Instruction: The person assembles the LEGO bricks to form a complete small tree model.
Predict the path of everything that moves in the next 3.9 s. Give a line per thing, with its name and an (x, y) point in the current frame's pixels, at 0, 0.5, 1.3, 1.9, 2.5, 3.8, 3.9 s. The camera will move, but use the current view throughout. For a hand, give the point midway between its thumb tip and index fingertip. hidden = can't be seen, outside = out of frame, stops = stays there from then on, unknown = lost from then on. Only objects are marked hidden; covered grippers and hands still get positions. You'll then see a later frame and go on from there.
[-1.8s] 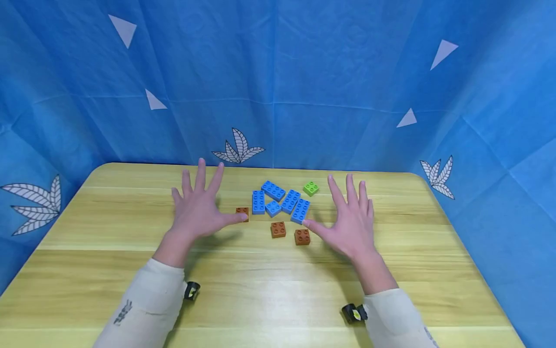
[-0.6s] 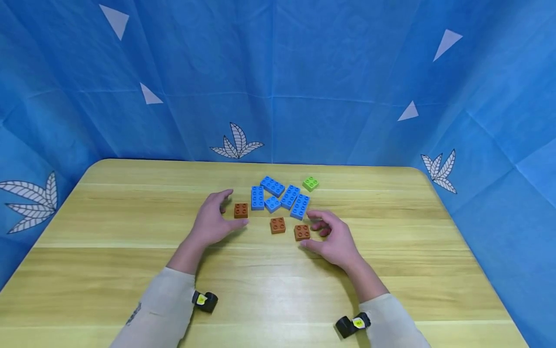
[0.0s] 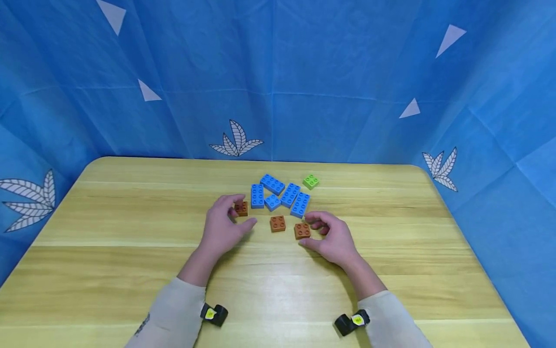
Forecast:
brown square brick: (302, 231) (301, 231) (290, 227) (284, 230) stops
left hand: (253, 207) (273, 222) (276, 221) (282, 222) (285, 221) (286, 221) (280, 217)
right hand: (304, 228) (303, 229) (293, 226) (286, 227) stops

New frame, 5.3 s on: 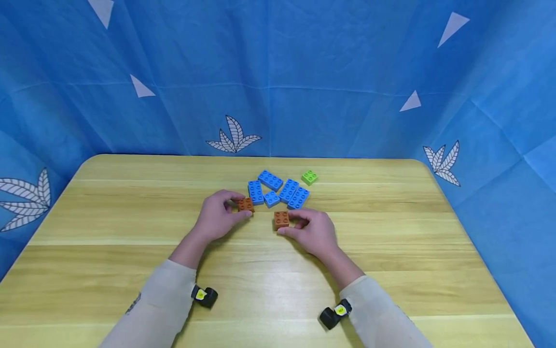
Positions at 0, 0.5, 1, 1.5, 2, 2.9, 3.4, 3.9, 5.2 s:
brown square brick: (245, 205) (273, 209) (280, 213) stops
left hand: (250, 204) (276, 209) (284, 214) (287, 215) (287, 215) (281, 215) (260, 191) (256, 190) (245, 195)

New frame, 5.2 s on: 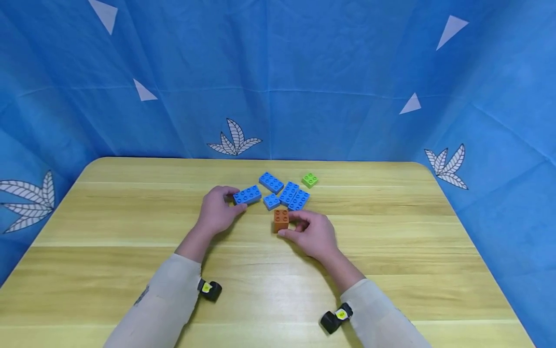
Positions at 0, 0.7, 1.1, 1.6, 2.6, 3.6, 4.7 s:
long blue brick: (248, 196) (263, 206) (265, 211) stops
left hand: (245, 197) (259, 206) (262, 211) (263, 212) (264, 213) stops
right hand: (284, 223) (283, 223) (283, 223) (284, 222) (278, 213) stops

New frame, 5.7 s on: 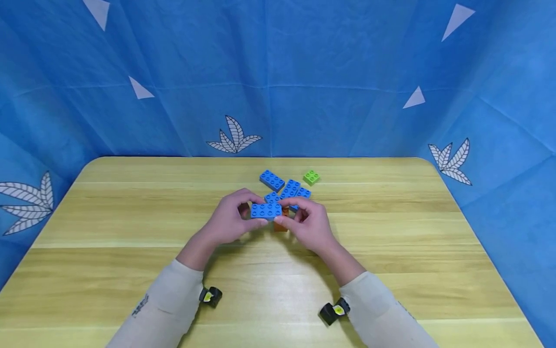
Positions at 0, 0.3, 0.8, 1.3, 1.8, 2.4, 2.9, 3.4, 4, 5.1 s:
long blue brick: (302, 194) (302, 194) (302, 194) (299, 204) (300, 208) (303, 207) (304, 206) (300, 211) stops
left hand: (269, 212) (268, 211) (268, 211) (268, 211) (268, 211) (268, 211) (269, 211) (271, 210) (289, 209) (290, 209)
right hand: (280, 211) (282, 210) (305, 196) (303, 203) (300, 205) (307, 207) (308, 206) (306, 210) stops

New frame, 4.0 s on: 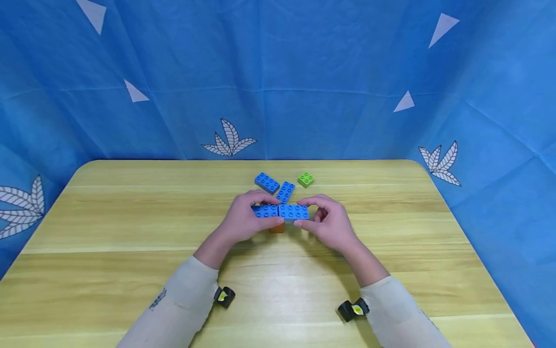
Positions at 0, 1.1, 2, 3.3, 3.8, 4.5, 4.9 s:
left hand: (284, 210) (285, 210) (270, 191) (265, 179) (261, 183) (258, 185) (259, 191)

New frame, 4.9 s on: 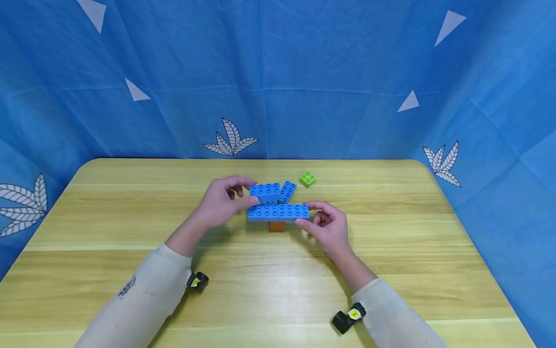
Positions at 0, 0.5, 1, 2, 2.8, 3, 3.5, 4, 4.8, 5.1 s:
long blue brick: (265, 192) (270, 204) stops
left hand: (260, 191) (265, 204) (264, 207) stops
right hand: (303, 212) (303, 212) (303, 213) (291, 203) (283, 206) stops

